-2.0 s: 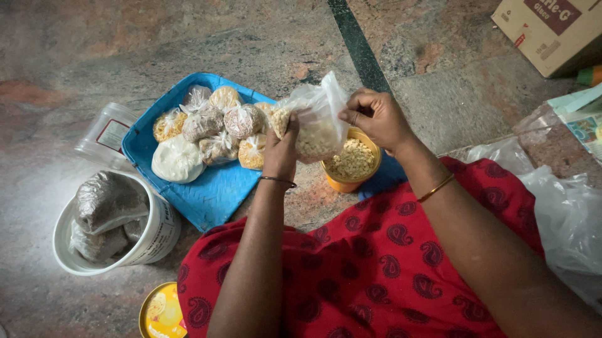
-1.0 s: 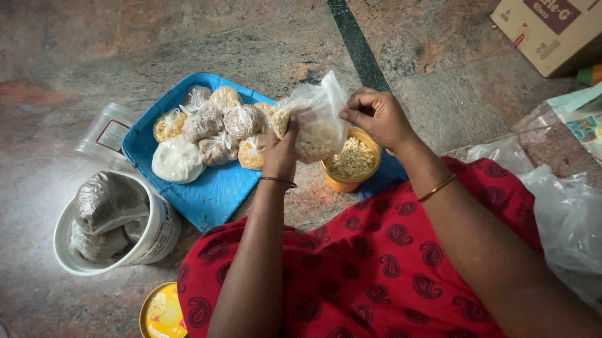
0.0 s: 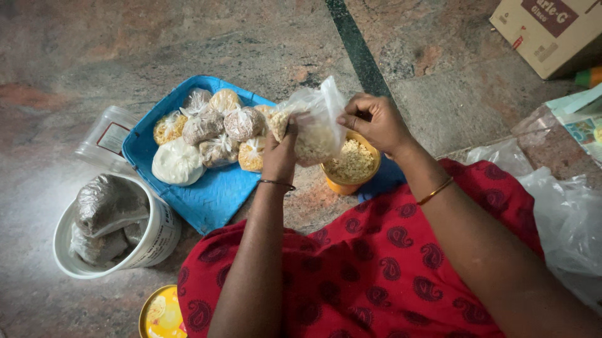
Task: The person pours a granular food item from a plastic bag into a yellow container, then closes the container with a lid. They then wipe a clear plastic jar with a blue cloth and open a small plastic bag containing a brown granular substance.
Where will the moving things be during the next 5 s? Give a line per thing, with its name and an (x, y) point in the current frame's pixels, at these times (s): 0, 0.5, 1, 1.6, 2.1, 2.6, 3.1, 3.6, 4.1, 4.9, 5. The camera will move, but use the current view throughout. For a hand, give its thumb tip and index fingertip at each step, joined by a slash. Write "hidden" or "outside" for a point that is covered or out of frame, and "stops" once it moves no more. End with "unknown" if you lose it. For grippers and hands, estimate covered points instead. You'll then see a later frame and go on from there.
left hand: (294, 118)/(304, 113) (295, 119)/(302, 115) (295, 118)/(304, 114) (296, 119)/(304, 113) (296, 118)/(306, 113) (295, 119)/(305, 114) (296, 119)/(305, 113) (299, 117)/(303, 111) (302, 116)/(308, 112) (304, 120)/(309, 116) (308, 123)/(311, 119)

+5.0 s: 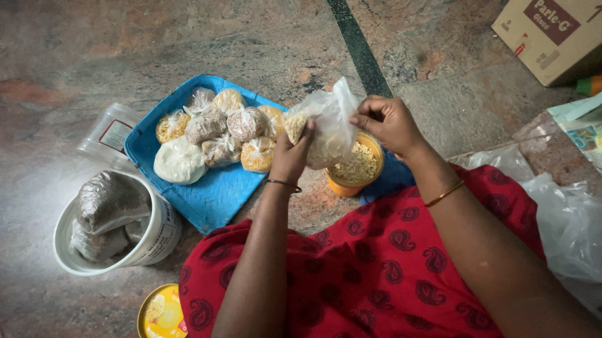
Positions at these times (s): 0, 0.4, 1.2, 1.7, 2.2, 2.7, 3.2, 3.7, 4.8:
clear plastic bag of pale yellow grains: (325, 125) (325, 130) (330, 134) (332, 134) (337, 133) (332, 135) (326, 123) (322, 116) (323, 115)
left hand: (313, 124)/(316, 120) (311, 137)/(304, 126) (294, 142)/(293, 137) (293, 139)/(292, 133) (301, 136)/(299, 129) (325, 157)/(291, 119) (308, 142)/(308, 144) (298, 135)/(305, 134) (296, 130)/(306, 129)
right hand: (352, 121)/(358, 123) (354, 123)/(365, 125) (359, 124)/(365, 127) (362, 125)/(370, 128) (367, 126)/(366, 106) (364, 122)/(362, 120) (357, 112)/(355, 111) (358, 107)/(357, 106) (358, 104)/(355, 105)

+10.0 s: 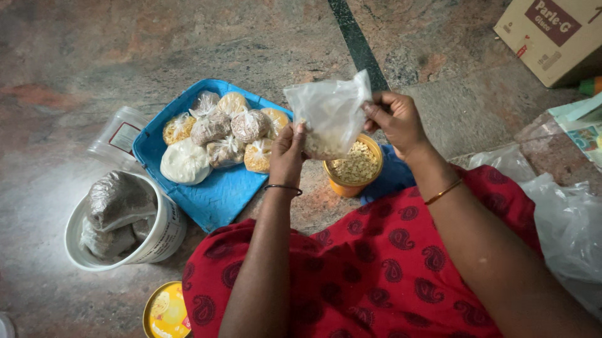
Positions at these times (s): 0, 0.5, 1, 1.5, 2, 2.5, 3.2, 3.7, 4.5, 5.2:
clear plastic bag of pale yellow grains: (328, 115) (327, 114) (331, 112) (331, 112) (335, 112) (332, 111) (336, 110) (338, 112) (344, 115) (348, 106)
left hand: (300, 128)/(309, 130) (297, 128)/(307, 125) (303, 127)/(313, 128) (302, 127)/(313, 129) (302, 124)/(312, 132) (300, 126)/(309, 129) (312, 144)/(304, 117) (305, 141)/(301, 136) (303, 141)/(306, 135) (299, 139)/(300, 125)
right hand: (365, 105)/(362, 105) (366, 105)/(362, 105) (368, 103)/(364, 103) (368, 104)/(365, 103) (370, 102)/(366, 104) (369, 103)/(366, 104) (373, 104)/(369, 107) (380, 103)/(377, 107) (389, 104)/(382, 105) (393, 98)/(385, 103)

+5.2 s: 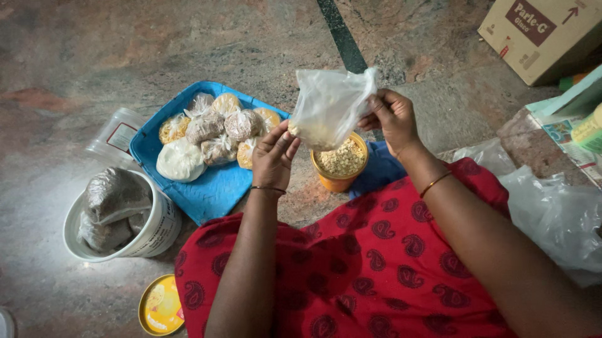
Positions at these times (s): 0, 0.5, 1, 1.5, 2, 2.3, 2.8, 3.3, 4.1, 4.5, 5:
clear plastic bag of pale yellow grains: (331, 106) (331, 106) (332, 109) (333, 111) (332, 113) (333, 110) (333, 111) (332, 119) (325, 132) (326, 130) (327, 125)
left hand: (287, 136)/(287, 124) (285, 136)/(286, 123) (284, 136)/(286, 124) (287, 135)/(289, 123) (287, 134)/(290, 122) (286, 135)/(290, 123) (285, 136)/(288, 124) (299, 139)/(295, 141) (299, 138)/(290, 144) (300, 137)/(294, 143) (299, 137)/(296, 131)
right hand: (371, 98)/(364, 103) (370, 100)/(365, 106) (370, 101)/(366, 108) (372, 103)/(367, 108) (371, 106)/(365, 108) (374, 103)/(369, 109) (372, 105)/(367, 110) (371, 111)/(365, 115) (367, 108)/(363, 108) (354, 125)/(351, 109) (346, 129)/(354, 100)

